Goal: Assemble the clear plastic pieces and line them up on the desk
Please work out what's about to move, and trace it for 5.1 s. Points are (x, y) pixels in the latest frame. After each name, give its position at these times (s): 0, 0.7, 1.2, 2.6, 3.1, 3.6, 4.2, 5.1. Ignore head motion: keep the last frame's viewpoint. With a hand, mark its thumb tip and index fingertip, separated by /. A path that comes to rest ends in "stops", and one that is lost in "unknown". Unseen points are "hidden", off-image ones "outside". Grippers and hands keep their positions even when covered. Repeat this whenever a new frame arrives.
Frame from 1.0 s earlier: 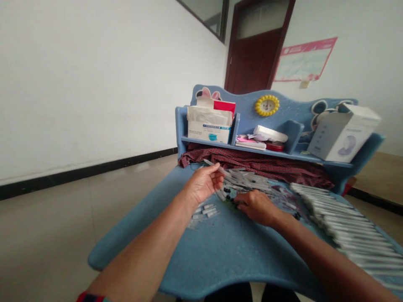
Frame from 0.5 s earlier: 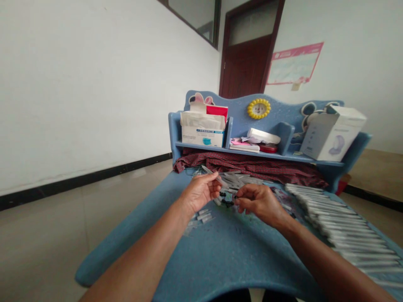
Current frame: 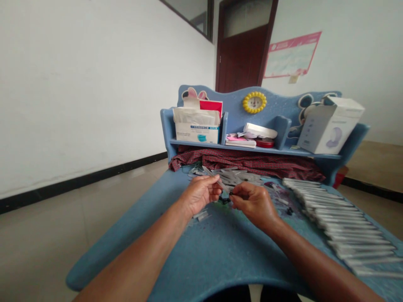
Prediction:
clear plastic pen barrel: (214, 178) (216, 178) (215, 179) (218, 179) (219, 179) (221, 180) (219, 180) (231, 194)
left hand: (220, 178)/(221, 182) (223, 180)/(223, 185) (222, 179)/(222, 183) (224, 181)/(223, 185) (226, 182)/(225, 186) (225, 184)/(229, 184) (226, 187)/(231, 187) (204, 204)/(206, 204)
right hand: (232, 197)/(232, 197) (232, 198)/(231, 197) (231, 195)/(235, 194) (228, 198)/(232, 202) (234, 192)/(233, 203) (239, 191)/(238, 204) (239, 193)/(237, 207) (244, 198)/(248, 202)

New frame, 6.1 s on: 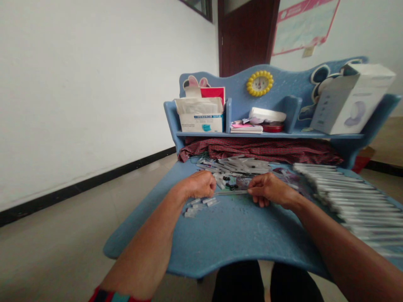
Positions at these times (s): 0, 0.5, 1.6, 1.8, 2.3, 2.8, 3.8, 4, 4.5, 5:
clear plastic pen barrel: (232, 192) (232, 186) (226, 180) (228, 181) (228, 178) (226, 178) (222, 178) stops
small clear pen cap: hidden (210, 181) (213, 167) (216, 169) (218, 166) (214, 164) (212, 163) (212, 164) (210, 163) (207, 161)
left hand: (209, 194)/(213, 198) (213, 182)/(213, 184) (218, 165)/(212, 170) (219, 167)/(213, 171) (221, 165)/(216, 169) (215, 157)/(215, 165) (214, 157)/(218, 158) (213, 157)/(217, 159) (207, 153)/(210, 159) (207, 153)/(208, 160)
right hand: (248, 193)/(251, 195) (247, 185)/(251, 189) (237, 190)/(240, 199) (238, 190)/(239, 198) (239, 188)/(240, 194) (237, 190)/(238, 193) (233, 194)/(232, 201) (233, 193)/(235, 205) stops

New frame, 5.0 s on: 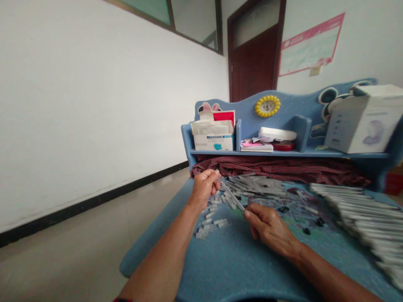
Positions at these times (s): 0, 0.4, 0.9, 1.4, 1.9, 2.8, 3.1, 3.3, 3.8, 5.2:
clear plastic pen barrel: (233, 196) (235, 199) (237, 199) (236, 196) (235, 193) outside outside outside hidden hidden
small clear pen cap: (220, 179) (225, 185) (227, 186) (225, 182) hidden hidden hidden hidden hidden hidden
left hand: (220, 171)/(222, 178) (226, 177)/(226, 183) (229, 178)/(230, 185) (225, 174)/(226, 182) (229, 173)/(227, 179) (243, 185)/(238, 189) (240, 184)/(236, 188) (241, 187)/(236, 190) (236, 188)/(233, 194) (234, 181)/(235, 183)
right hand: (245, 212)/(252, 227) (246, 213)/(251, 227) (246, 214)/(250, 224) (246, 211)/(249, 222) (249, 207)/(250, 209) outside unknown

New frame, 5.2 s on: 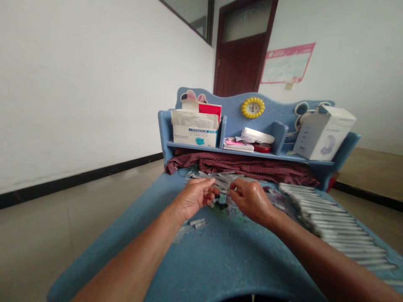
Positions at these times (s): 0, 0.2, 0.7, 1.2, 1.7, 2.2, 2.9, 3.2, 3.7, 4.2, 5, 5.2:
clear plastic pen barrel: (208, 180) (207, 176) (200, 174) (205, 176) (205, 177) (206, 178) (206, 180) (207, 180) (200, 175) (198, 174) (188, 159) (182, 163)
thin pen refill: hidden hidden hidden hidden hidden hidden (235, 197) (231, 194) (223, 187) (222, 185) hidden hidden
left hand: (216, 181)/(217, 183) (210, 177)/(210, 177) (203, 172)/(201, 177) (210, 175)/(208, 180) (211, 176)/(209, 182) (211, 177)/(208, 182) (210, 177)/(208, 183) (211, 179)/(209, 184) (205, 174)/(203, 178) (203, 172)/(201, 176) (181, 162)/(184, 162) (182, 162)/(185, 161)
right hand: (231, 190)/(230, 193) (227, 185)/(228, 190) (222, 185)/(222, 186) (250, 194)/(248, 195) (251, 195)/(248, 194) unknown

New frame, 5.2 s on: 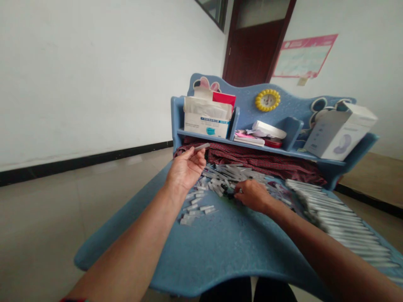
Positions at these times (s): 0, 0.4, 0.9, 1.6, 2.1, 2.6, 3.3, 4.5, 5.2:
clear plastic pen barrel: (195, 149) (214, 163) (225, 174) (228, 173) (230, 174) (229, 173) (230, 174) (234, 173) (235, 172)
left hand: (195, 149)/(199, 148) (216, 162)/(217, 164) (229, 173)/(228, 176) (231, 174)/(230, 177) (233, 174)/(231, 177) (230, 171)/(230, 176) (234, 174)/(231, 177) (238, 174)/(235, 176) (241, 176)/(239, 175)
right hand: (238, 194)/(238, 195) (240, 192)/(238, 195) (245, 191)/(242, 194) (242, 187)/(242, 195) (241, 190)/(241, 194) (242, 190)/(243, 192) (243, 188)/(242, 194) (250, 185)/(247, 198) (253, 187)/(251, 198)

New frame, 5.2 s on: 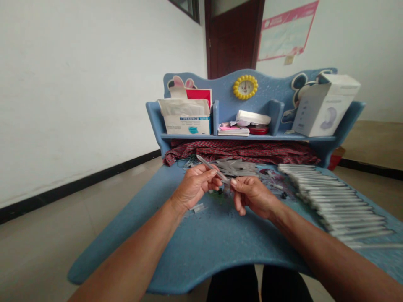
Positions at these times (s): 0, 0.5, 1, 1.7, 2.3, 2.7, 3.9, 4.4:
clear plastic pen barrel: (213, 169) (231, 175) (241, 188) (235, 187) (232, 185) (225, 182) (226, 175) (349, 215)
left hand: (219, 173)/(218, 172) (222, 177)/(222, 178) (219, 179)/(218, 179) (219, 181)/(218, 179) (214, 176)/(213, 179) (211, 176)/(208, 177) (219, 171)/(219, 176) (225, 175)/(222, 180)
right hand: (232, 181)/(233, 193) (242, 186)/(245, 188) (258, 192)/(260, 196) (252, 193)/(252, 196) (247, 192)/(246, 194) (238, 188)/(242, 192) (240, 179)/(236, 179) (358, 211)/(354, 213)

